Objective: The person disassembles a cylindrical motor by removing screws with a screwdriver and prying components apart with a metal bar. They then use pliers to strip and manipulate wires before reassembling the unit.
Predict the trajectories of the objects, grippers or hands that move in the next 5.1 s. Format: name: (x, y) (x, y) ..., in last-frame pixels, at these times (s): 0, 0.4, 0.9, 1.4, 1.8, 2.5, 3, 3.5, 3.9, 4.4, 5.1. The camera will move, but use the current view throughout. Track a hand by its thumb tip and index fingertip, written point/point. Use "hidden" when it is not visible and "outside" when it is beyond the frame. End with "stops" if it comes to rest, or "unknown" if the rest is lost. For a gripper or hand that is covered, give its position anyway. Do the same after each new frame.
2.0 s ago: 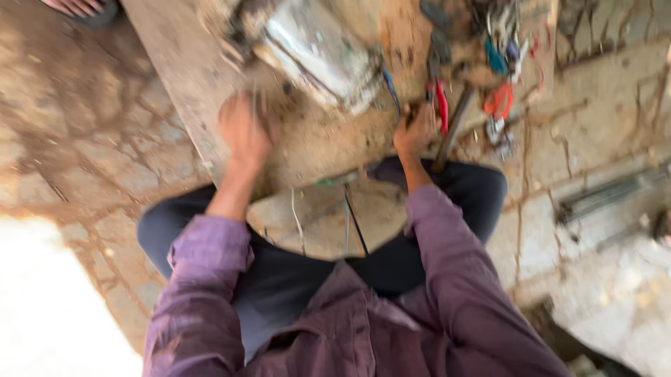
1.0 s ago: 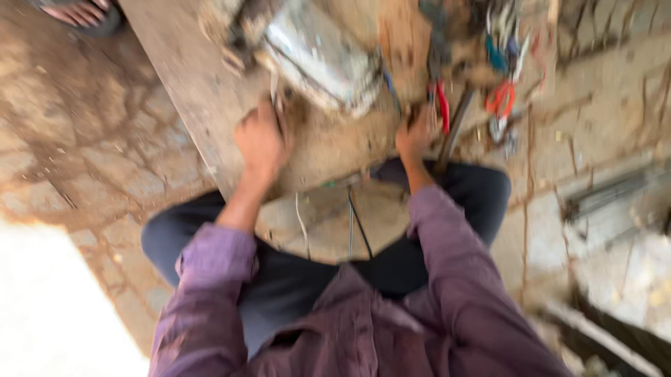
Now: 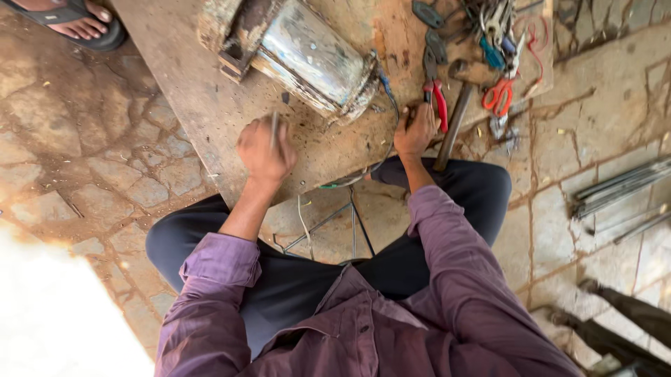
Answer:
small silver open-ended wrench: (275, 130) (310, 130) (323, 121) (327, 121) (291, 152) (314, 129) (322, 119) (324, 123) (298, 183) (303, 178) (324, 128)
left hand: (280, 115)/(277, 117) (309, 137)/(303, 137) (321, 140)/(311, 146) (321, 144)/(316, 146) (320, 146)/(321, 145) (324, 139)/(319, 142) (323, 140)/(315, 143) (323, 139)/(314, 145) (320, 146)/(317, 145) (321, 143)/(314, 145) (324, 141)/(319, 139)

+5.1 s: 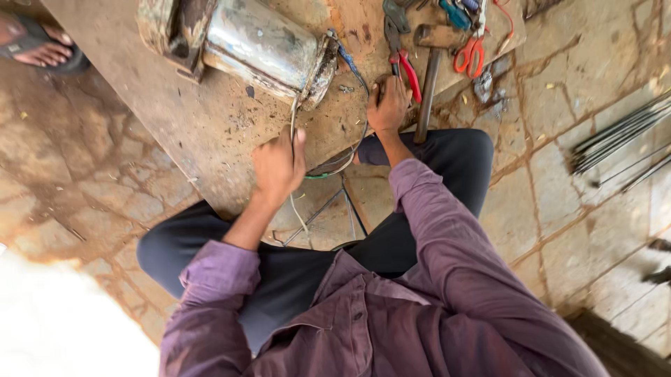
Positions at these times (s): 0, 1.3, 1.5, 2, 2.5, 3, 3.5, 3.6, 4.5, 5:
small silver open-ended wrench: (294, 121) (215, 140) (205, 140) (207, 141) (210, 138) (319, 117) (312, 114) (290, 121) (407, 45) (407, 45)
left hand: (295, 134)/(291, 133) (227, 153)/(206, 162) (215, 150)/(195, 159) (170, 120)/(166, 124) (136, 108)/(142, 119) (133, 101)/(138, 115) (138, 99)/(141, 109) (143, 98)/(144, 107) (157, 97)/(157, 105) (171, 86)/(172, 91)
right hand: (376, 83)/(381, 84) (371, 92)/(380, 78) (367, 115)/(367, 96) (276, 158)/(274, 152) (218, 155)/(228, 150) (309, 136)/(311, 128) (301, 130)/(301, 124) (295, 135)/(295, 130) (417, 79)/(419, 64) (414, 111)/(422, 107)

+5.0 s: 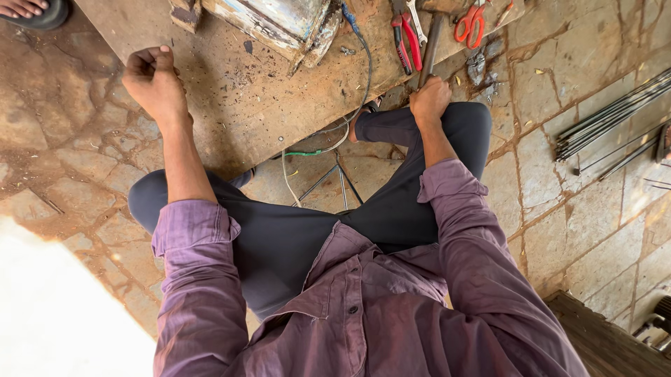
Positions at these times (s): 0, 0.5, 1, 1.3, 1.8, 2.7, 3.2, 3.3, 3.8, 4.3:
red-handled pliers: (405, 31) (405, 31) (405, 31) (405, 31) (405, 31) (388, 69) (247, 55) (242, 45) (214, 45) (260, 68)
left hand: (164, 49)/(164, 55) (165, 48)/(167, 54) (165, 48)/(168, 54) (166, 49)/(168, 55) (165, 44)/(165, 48) (142, 45)/(145, 56) (128, 46)/(134, 55) (128, 47)/(133, 56) (131, 42)/(134, 51) (136, 45)/(140, 54)
right hand: (419, 92)/(427, 88) (421, 90)/(430, 87) (422, 90)/(432, 86) (422, 91)/(432, 87) (421, 85)/(431, 82) (373, 111)/(384, 84) (237, 101)/(230, 89) (218, 85)/(216, 84) (192, 71)/(185, 74) (238, 99)/(228, 95)

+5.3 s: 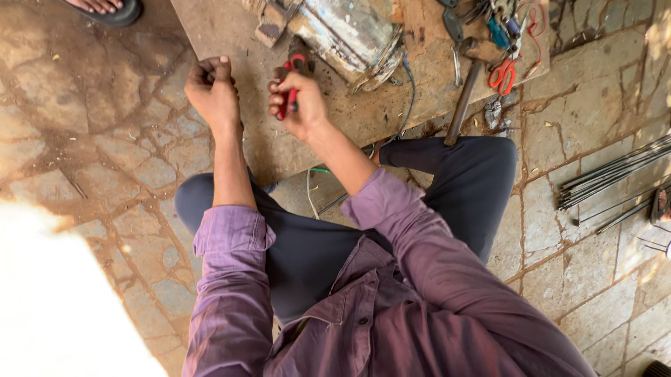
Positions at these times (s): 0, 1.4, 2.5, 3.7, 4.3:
red-handled pliers: (290, 79) (303, 78) (318, 101) (310, 138) (338, 113)
right hand: (277, 92)/(276, 92) (303, 119)/(307, 119) (305, 131)/(305, 133) (313, 152)/(314, 147) (328, 146)/(327, 141)

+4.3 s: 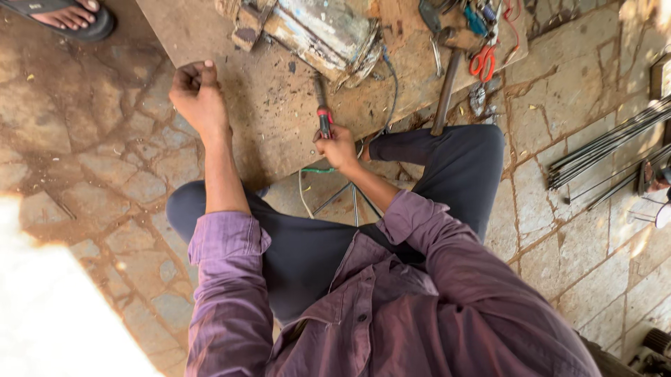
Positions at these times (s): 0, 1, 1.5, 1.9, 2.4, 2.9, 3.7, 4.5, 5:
red-handled pliers: (324, 113) (318, 122) (336, 139) (434, 72) (422, 68) stops
left hand: (208, 60)/(208, 69) (208, 58)/(209, 66) (210, 62)/(211, 69) (215, 56)/(215, 65) (217, 56)/(217, 63) (204, 53)/(205, 61) (202, 52)/(202, 60) (250, 47)/(253, 52) (242, 39)/(252, 52)
right hand: (316, 146)/(314, 142) (314, 156)/(311, 152) (341, 168)/(336, 159) (417, 93)/(428, 85) (434, 98)/(439, 102) (434, 96)/(446, 96) (434, 96)/(444, 95) stops

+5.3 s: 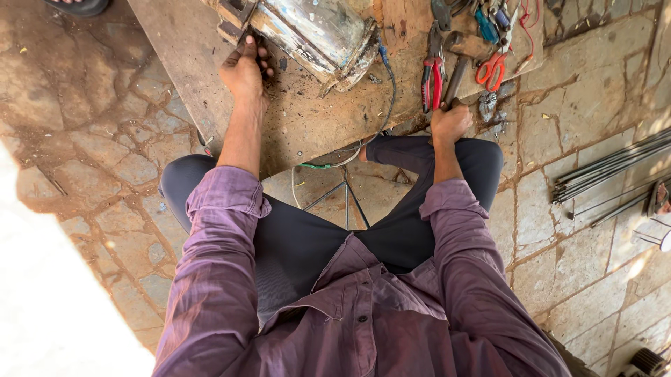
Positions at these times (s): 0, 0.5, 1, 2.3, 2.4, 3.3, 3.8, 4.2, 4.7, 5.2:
left hand: (250, 36)/(258, 44) (263, 25)/(267, 31) (257, 17)/(264, 31) (253, 42)/(253, 41) (238, 51)/(233, 50) (343, 168)/(337, 162) (339, 157)/(333, 152) (342, 156)/(336, 151) stops
right hand: (443, 107)/(449, 106) (444, 105)/(449, 104) (445, 104)/(450, 105) (440, 102)/(448, 103) (441, 102)/(449, 104) (382, 144)/(389, 116) (375, 148)/(374, 138) (372, 149)/(370, 141) stops

